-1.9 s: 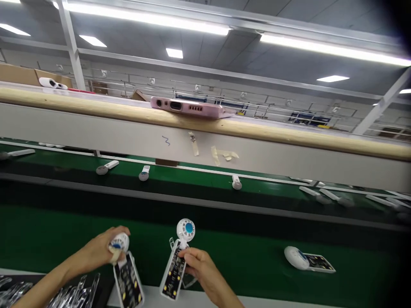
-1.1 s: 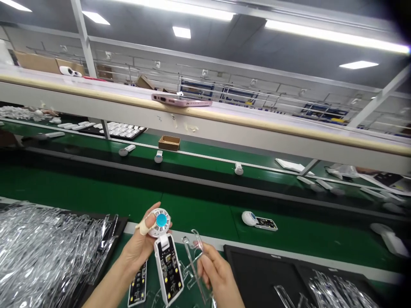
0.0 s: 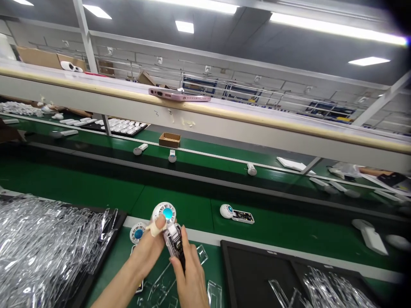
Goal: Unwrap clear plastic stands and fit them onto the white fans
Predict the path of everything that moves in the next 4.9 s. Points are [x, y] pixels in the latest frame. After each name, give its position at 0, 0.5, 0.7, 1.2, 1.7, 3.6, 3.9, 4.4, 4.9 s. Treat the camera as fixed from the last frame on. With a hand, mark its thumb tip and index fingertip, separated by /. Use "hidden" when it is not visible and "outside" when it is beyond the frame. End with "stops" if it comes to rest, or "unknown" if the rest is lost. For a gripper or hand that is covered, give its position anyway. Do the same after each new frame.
white handheld fan: [170, 234] [173, 235] [176, 221] [159, 196] stops
white handheld fan: [137, 250] [137, 250] [137, 250] [137, 250] [137, 250] [137, 259] [147, 241] [170, 242] [166, 236]
white handheld fan: [236, 214] [236, 214] [236, 214] [221, 201] [219, 201] [159, 187] stops
clear plastic stand: [175, 245] [184, 246] [182, 233] [158, 201] stops
clear plastic stand: hidden hidden hidden [177, 280] [202, 226] [91, 185] stops
clear plastic stand: hidden hidden hidden hidden hidden [169, 272] [181, 274] [173, 253] [170, 247]
left hand: [166, 215]/[170, 210] [179, 227]/[178, 223] [178, 210]/[175, 212] [205, 201]/[198, 197] [209, 195]/[201, 193] [149, 225]/[143, 225] [156, 223]/[146, 213] [174, 216]/[167, 210] [171, 214]/[165, 211]
right hand: [174, 256]/[181, 230] [199, 237]/[184, 247] [196, 234]/[185, 243] [199, 259]/[193, 251] [213, 228]/[216, 212] [173, 283]/[167, 283] [190, 289]/[185, 275] [177, 259]/[181, 234] [172, 258]/[176, 228]

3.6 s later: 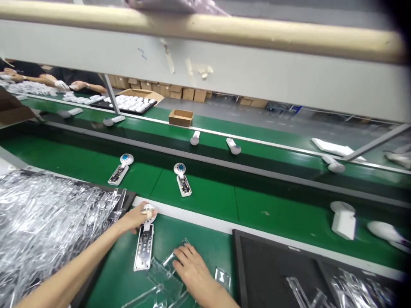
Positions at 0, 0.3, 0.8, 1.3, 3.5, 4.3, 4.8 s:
white handheld fan: [145, 240] [153, 226] [175, 233] [171, 225] hidden [141, 169] [141, 169]
white handheld fan: [344, 220] [344, 220] [344, 220] [344, 220] [260, 207] [187, 206] [155, 220]
clear plastic stand: [177, 255] [188, 259] [180, 243] [175, 238] hidden [139, 174] [139, 174]
clear plastic stand: hidden hidden hidden hidden hidden [203, 228] [195, 223]
left hand: [155, 209]/[150, 208] [162, 210]/[152, 197] [178, 210]/[173, 199] [173, 210]/[169, 201] [289, 198]/[275, 184] [197, 174]/[204, 173] [129, 194]/[146, 194]
right hand: [180, 266]/[174, 264] [198, 276]/[193, 262] [183, 251]/[188, 225] [177, 250]/[182, 220] unknown

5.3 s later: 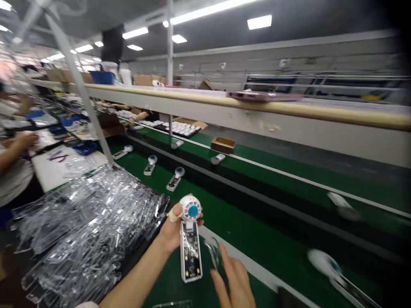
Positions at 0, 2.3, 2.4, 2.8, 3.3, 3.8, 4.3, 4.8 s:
white handheld fan: [191, 239] [188, 189] stops
white handheld fan: [337, 275] [285, 243] [288, 247] [275, 251] [258, 249] [242, 248] [210, 208] [210, 208]
clear plastic stand: [214, 255] [187, 195] stops
clear plastic stand: hidden outside [306, 299] [269, 264] [247, 245] [229, 229] [214, 216] [214, 216]
left hand: [184, 207]/[191, 196] [286, 235]/[270, 220] [290, 234]/[273, 218] [288, 237]/[270, 228] unknown
right hand: [217, 270]/[221, 243] outside/[302, 295] outside/[306, 283] [266, 270]/[274, 254] unknown

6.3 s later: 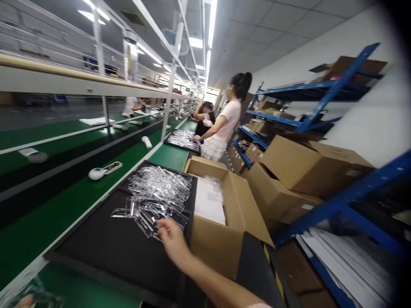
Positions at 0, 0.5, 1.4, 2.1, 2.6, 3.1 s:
bunch of clear plastic stands: [213, 188] [213, 188] [219, 189] [219, 191] [223, 185] [218, 189]
right hand: [164, 229]/[158, 224] [216, 203]/[216, 198] [217, 201]/[223, 196] [227, 194]/[225, 193] [232, 187]/[230, 182] [220, 183]/[222, 185]

